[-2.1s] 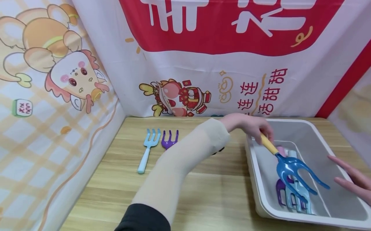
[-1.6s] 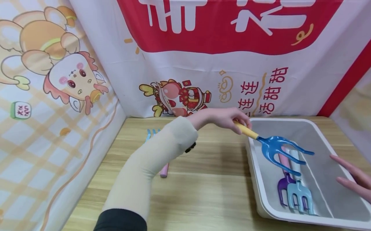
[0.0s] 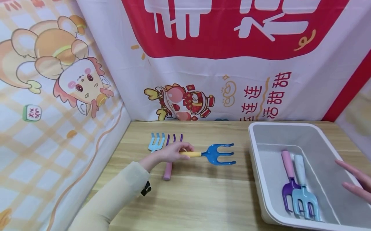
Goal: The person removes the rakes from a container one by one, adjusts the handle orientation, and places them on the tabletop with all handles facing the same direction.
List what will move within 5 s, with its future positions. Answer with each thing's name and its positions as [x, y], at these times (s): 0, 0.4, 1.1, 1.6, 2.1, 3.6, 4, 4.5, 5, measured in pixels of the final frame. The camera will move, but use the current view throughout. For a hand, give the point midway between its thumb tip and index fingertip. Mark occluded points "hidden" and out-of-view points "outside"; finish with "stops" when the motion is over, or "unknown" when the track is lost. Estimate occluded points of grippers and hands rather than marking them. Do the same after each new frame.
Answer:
dark blue rake with yellow handle: [207, 154] [206, 152] [202, 145] [194, 151] [193, 152] [196, 157] stops
left hand: [190, 155] [189, 158] [192, 155] [190, 158] [190, 159] [195, 148] [215, 144] [241, 139] [255, 127]

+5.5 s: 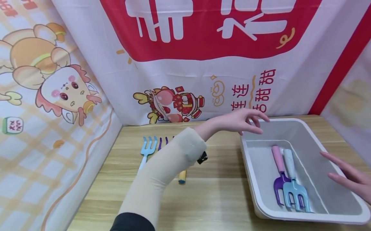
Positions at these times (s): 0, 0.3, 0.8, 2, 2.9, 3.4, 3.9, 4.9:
purple rake with pink handle: [283, 175] [283, 175] [283, 175] [283, 175] [279, 175] [272, 177] [272, 178] [277, 179]
left hand: [261, 127] [269, 130] [277, 138] [283, 164] [274, 164] [261, 163] [257, 152] [263, 161]

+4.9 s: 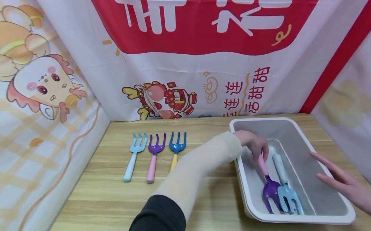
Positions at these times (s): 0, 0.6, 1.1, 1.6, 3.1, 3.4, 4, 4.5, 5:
purple rake with pink handle: [268, 179] [262, 176] [264, 171] [264, 171] [270, 167] [274, 164] [272, 160] [264, 146] [251, 138]
left hand: [255, 161] [249, 158] [249, 153] [248, 152] [254, 148] [255, 146] [254, 142] [242, 134] [227, 132]

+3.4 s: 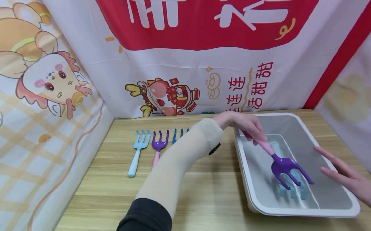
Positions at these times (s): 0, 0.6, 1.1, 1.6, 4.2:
purple rake with pink handle: [277, 159] [275, 155] [266, 141] [252, 134] [199, 150]
left hand: [259, 141] [257, 137] [246, 129] [230, 128] [198, 158]

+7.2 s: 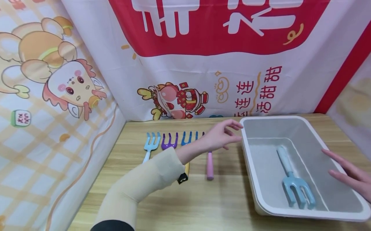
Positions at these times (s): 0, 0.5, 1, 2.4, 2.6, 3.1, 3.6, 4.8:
left hand: [240, 133] [264, 129] [278, 135] [285, 159] [283, 162] [279, 163] [277, 165] [275, 158]

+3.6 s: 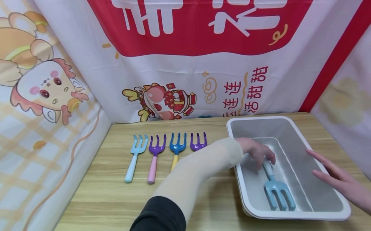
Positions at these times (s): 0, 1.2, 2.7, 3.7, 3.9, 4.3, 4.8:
light blue rake: [272, 178] [275, 181] [276, 163] [248, 131] [235, 129] [219, 135] [192, 146]
left hand: [263, 166] [262, 159] [258, 151] [226, 131] [215, 131] [199, 140] [177, 153]

